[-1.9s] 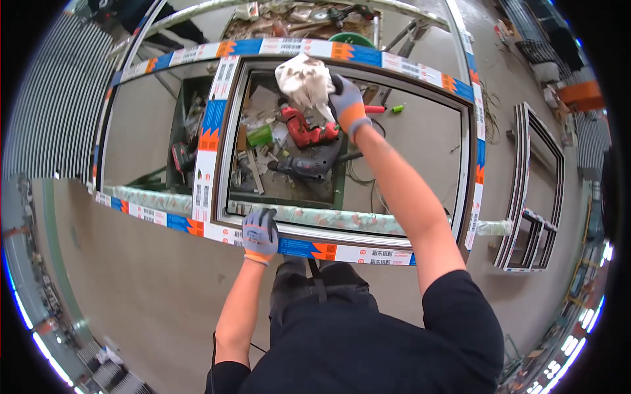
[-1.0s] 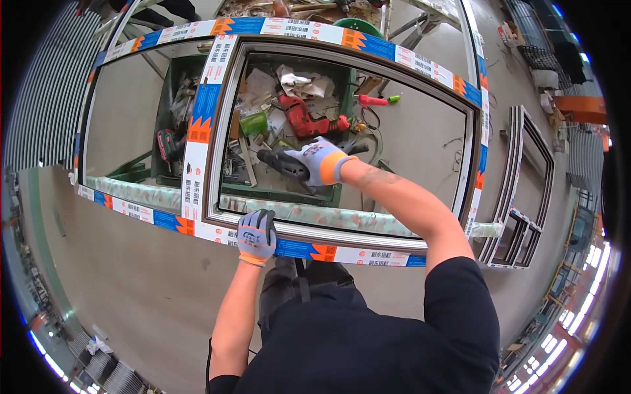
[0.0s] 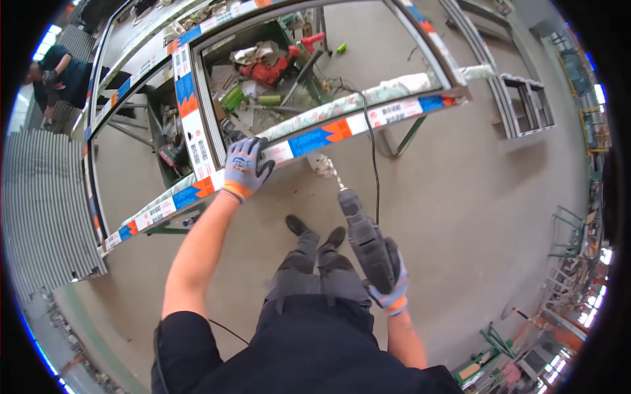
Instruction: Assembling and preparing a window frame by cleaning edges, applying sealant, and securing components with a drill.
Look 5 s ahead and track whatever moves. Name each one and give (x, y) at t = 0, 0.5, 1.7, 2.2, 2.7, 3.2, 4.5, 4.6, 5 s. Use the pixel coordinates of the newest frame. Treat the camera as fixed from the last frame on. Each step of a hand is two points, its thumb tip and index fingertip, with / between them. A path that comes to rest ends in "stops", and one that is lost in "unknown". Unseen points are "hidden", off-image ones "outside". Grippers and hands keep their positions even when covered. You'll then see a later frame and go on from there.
black corded drill: (367, 239) (303, 229) (315, 215) (316, 206) (316, 205) (319, 204) (324, 208) stops
left hand: (269, 161)/(262, 140) (250, 167)/(252, 139) (243, 164)/(252, 138) (243, 165)/(250, 142) (254, 167)/(258, 140) (284, 156)/(270, 136) (287, 159)/(275, 140) stops
right hand: (364, 281)/(386, 240) (306, 262)/(319, 228) (315, 251)/(333, 219) (319, 242)/(332, 213) (314, 238)/(335, 206) (318, 235)/(336, 206) (326, 237)/(335, 211) (328, 235)/(337, 209) (328, 235)/(340, 207)

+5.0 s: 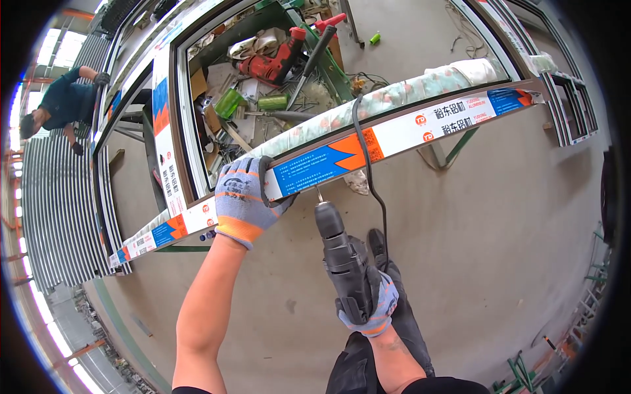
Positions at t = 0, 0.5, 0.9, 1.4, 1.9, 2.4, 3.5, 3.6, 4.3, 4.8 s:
black corded drill: (345, 262) (349, 262) (348, 261) (347, 257) (347, 256) (346, 256) (345, 262) (347, 267) (492, 253) (503, 203)
left hand: (291, 191)/(270, 163) (291, 191)/(270, 163) (291, 191)/(272, 164) (289, 192)/(271, 164) (289, 191)/(271, 164) (290, 193)/(271, 163) (283, 190)/(265, 161) (282, 190)/(264, 161) (422, 114)/(425, 68) (455, 106)/(453, 77)
right hand: (345, 299)/(364, 267) (349, 297)/(373, 266) (347, 295)/(371, 272) (350, 293)/(372, 264) (348, 288)/(367, 262) (344, 288)/(365, 264) (349, 292)/(368, 271) (350, 297)/(369, 276) (486, 294)/(487, 259) (500, 253)/(511, 214)

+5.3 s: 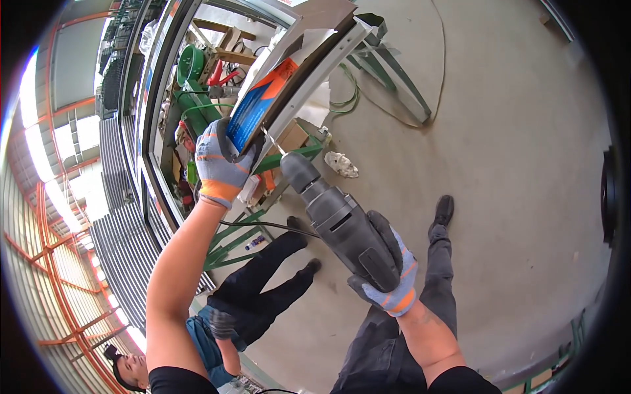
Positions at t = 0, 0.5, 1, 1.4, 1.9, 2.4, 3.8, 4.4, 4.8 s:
black corded drill: (340, 222) (342, 221) (334, 209) (331, 212) (338, 212) (341, 212) (338, 211) (334, 205) (336, 204)
left hand: (251, 143)/(230, 118) (248, 148)/(229, 119) (254, 146)/(232, 123) (257, 149)/(233, 125) (257, 154)/(235, 126) stops
right hand: (352, 286)/(372, 221) (352, 284)/(372, 224) (345, 271)/(364, 206) (339, 273)/(364, 207) (347, 267)/(366, 208) (349, 266)/(368, 206) (350, 260)/(359, 204) (345, 253)/(354, 194) (346, 254)/(354, 197)

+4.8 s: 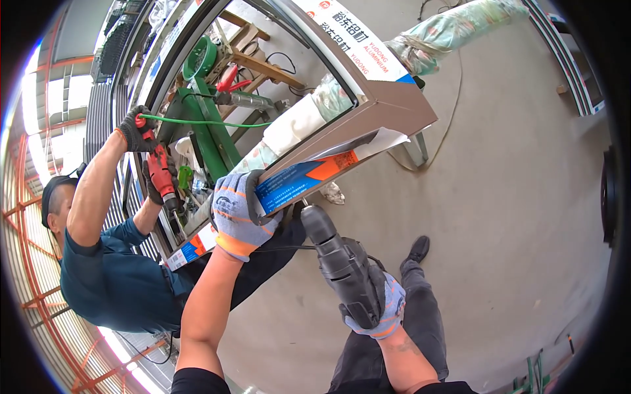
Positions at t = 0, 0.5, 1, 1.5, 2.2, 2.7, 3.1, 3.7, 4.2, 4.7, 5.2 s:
black corded drill: (345, 266) (344, 265) (344, 264) (341, 257) (423, 312) (562, 282) hidden hidden hidden hidden hidden
left hand: (277, 205)/(262, 174) (279, 204)/(262, 173) (281, 205)/(262, 174) (281, 202)/(263, 173) (292, 195)/(270, 170) (295, 198)/(272, 166) (535, 319)/(548, 243) unknown
right hand: (345, 305)/(365, 267) (345, 302)/(369, 265) (346, 301)/(368, 267) (346, 294)/(358, 262) (412, 360)/(447, 309) unknown

